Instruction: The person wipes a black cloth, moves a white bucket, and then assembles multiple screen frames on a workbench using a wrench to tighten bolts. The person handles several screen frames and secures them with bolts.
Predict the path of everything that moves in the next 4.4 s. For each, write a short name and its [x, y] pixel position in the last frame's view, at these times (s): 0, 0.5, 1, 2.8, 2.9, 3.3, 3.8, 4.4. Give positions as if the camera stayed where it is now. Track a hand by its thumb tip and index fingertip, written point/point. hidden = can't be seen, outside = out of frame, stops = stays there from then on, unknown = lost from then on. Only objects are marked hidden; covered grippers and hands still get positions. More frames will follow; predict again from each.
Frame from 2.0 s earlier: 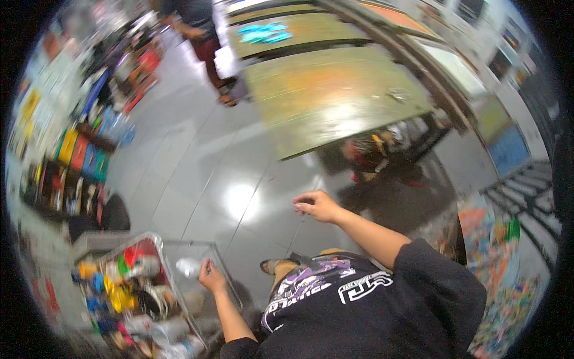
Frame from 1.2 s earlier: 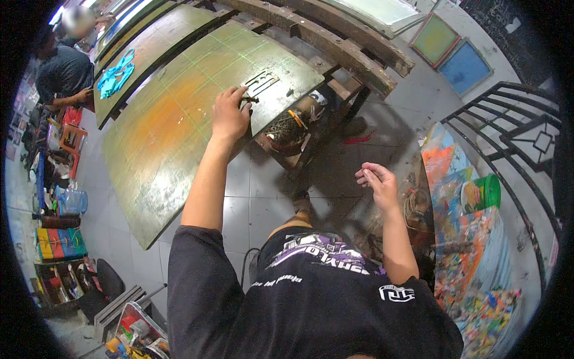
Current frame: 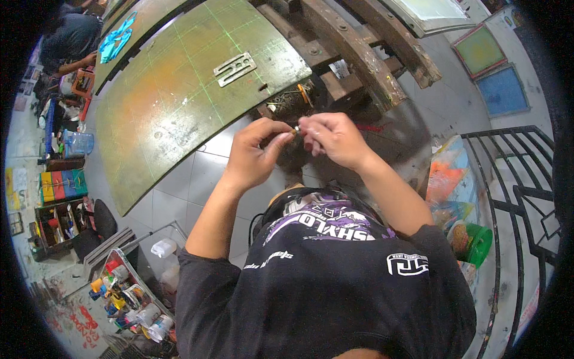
slotted metal bracket: [234, 69] [234, 69] [234, 69] [239, 71] [239, 70] [226, 68] [374, 163] [482, 249]
long metal bolt: [295, 129] [255, 133] [258, 140] hidden hidden hidden hidden hidden
left hand: [287, 136]/[287, 131] [253, 134]/[257, 133] [241, 133]/[257, 129] [242, 87]/[230, 67] [242, 87]/[230, 66] [232, 81]/[219, 68] [358, 165]/[360, 163] [410, 173]/[409, 172]
right hand: [302, 124]/[300, 135] [279, 99]/[275, 90] [272, 86]/[267, 81] [333, 145]/[328, 132] [333, 144]/[329, 132] [370, 149]/[369, 138] [389, 193]/[391, 179] [483, 255]/[485, 259]

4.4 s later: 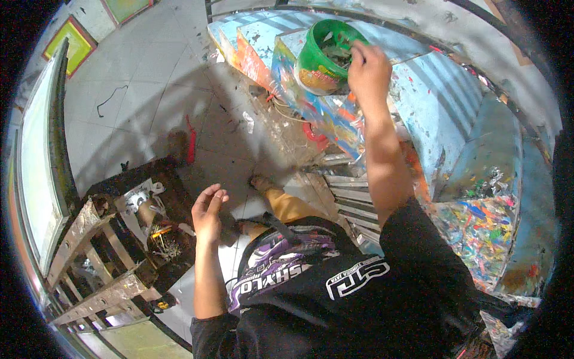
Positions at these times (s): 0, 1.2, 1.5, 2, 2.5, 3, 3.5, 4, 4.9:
left hand: [217, 192]/[218, 184] [219, 265]/[217, 261] [229, 273]/[227, 271] [279, 275]/[276, 274] [263, 256]/[260, 255] [271, 256]/[268, 254] [263, 271]/[259, 270] [270, 308]/[267, 308] [260, 312]/[261, 312]

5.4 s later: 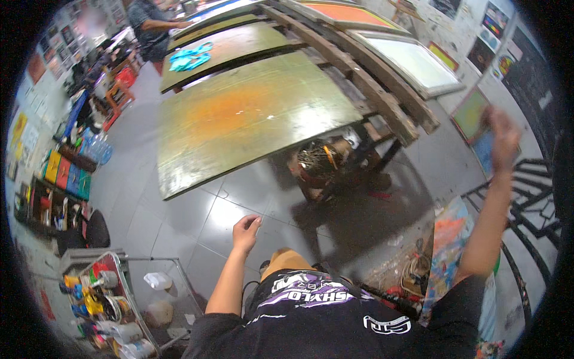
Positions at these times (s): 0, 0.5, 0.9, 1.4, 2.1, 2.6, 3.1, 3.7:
white-coated screen frame: [408, 61] [408, 61] [408, 61] [408, 61] [421, 75] [416, 70] [416, 71] [406, 70]
left hand: [260, 219]/[259, 217] [368, 172]/[372, 164] [441, 175]/[443, 172] [463, 148]/[461, 145] [438, 98]/[436, 101] [431, 100]/[421, 102] [389, 79]/[383, 92] [383, 65]/[377, 82]

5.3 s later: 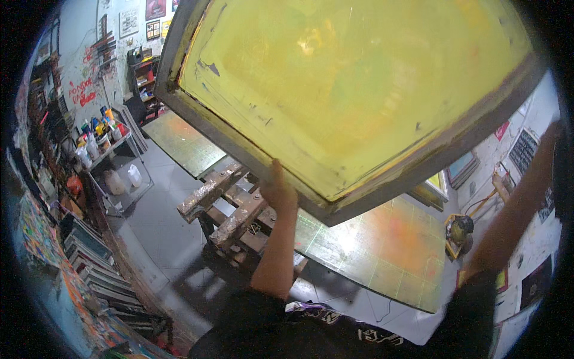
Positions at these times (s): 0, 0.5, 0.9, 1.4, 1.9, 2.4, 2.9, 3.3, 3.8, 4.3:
white-coated screen frame: [350, 81] [362, 57] [316, 71] [263, 120] [217, 150] [202, 159] [203, 159] [199, 154] [204, 152] [203, 148]
left hand: [275, 161]/[275, 165] [327, 170]/[321, 172] [213, 128]/[216, 120] [203, 167]/[191, 154] [163, 167]/[160, 163] [158, 180]/[156, 175] [167, 185]/[159, 180] [171, 182]/[156, 182] [177, 174]/[160, 178] [173, 172]/[158, 180]

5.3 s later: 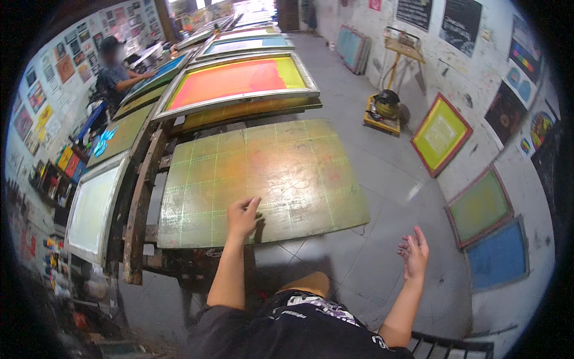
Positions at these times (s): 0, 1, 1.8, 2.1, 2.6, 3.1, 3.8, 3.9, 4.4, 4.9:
pink and yellow screen frame: [235, 83] [235, 83] [235, 83] [254, 97] [250, 97] [245, 99] [235, 104] [233, 102] [263, 89] [255, 102]
left hand: [258, 201]/[258, 203] [341, 142]/[331, 144] [303, 115]/[293, 121] [291, 105]/[279, 117] [290, 106]/[285, 113] [285, 106]/[282, 114] [283, 102]/[282, 113] [284, 100]/[282, 113] [325, 101]/[324, 108] [309, 125]/[305, 132]
right hand: [409, 237]/[416, 228] [429, 132]/[425, 131] [332, 76]/[328, 77] [297, 58]/[293, 56] [273, 60]/[270, 56] [262, 63]/[262, 63] [257, 60]/[255, 60] [259, 55]/[258, 57] [271, 59]/[267, 61] [267, 66]/[263, 69]

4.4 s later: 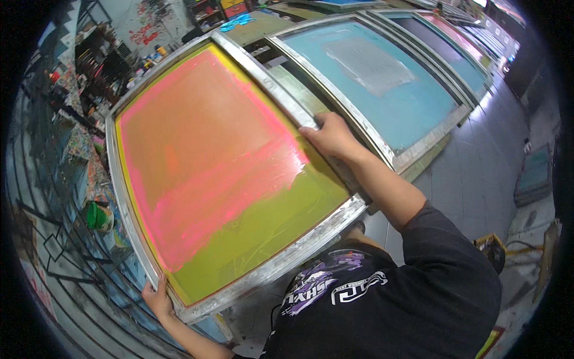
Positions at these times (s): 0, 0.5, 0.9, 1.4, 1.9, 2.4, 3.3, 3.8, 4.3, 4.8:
pink and yellow screen frame: [224, 171] [197, 174] [194, 175] [196, 174] [211, 150] stops
blue screen frame with grey patch: [368, 81] [368, 81] [368, 81] [368, 81] [368, 81] [382, 85] [373, 78] [369, 71] [364, 67] [370, 69]
left hand: [163, 273]/[160, 271] [152, 256]/[150, 253] [155, 256]/[154, 254] [149, 254]/[148, 253] [169, 247]/[168, 242] [376, 146]/[353, 137] [368, 130]/[356, 129] [365, 125]/[352, 124] [372, 139]/[358, 138] [367, 147]/[353, 148]
right hand: [306, 130]/[315, 123] [275, 140]/[289, 131] [274, 144]/[291, 131] [270, 143]/[285, 133] [393, 116]/[391, 119] [468, 109]/[471, 112] [462, 97]/[469, 92] [452, 86]/[457, 89] [453, 79]/[454, 78] [452, 78]/[454, 77]

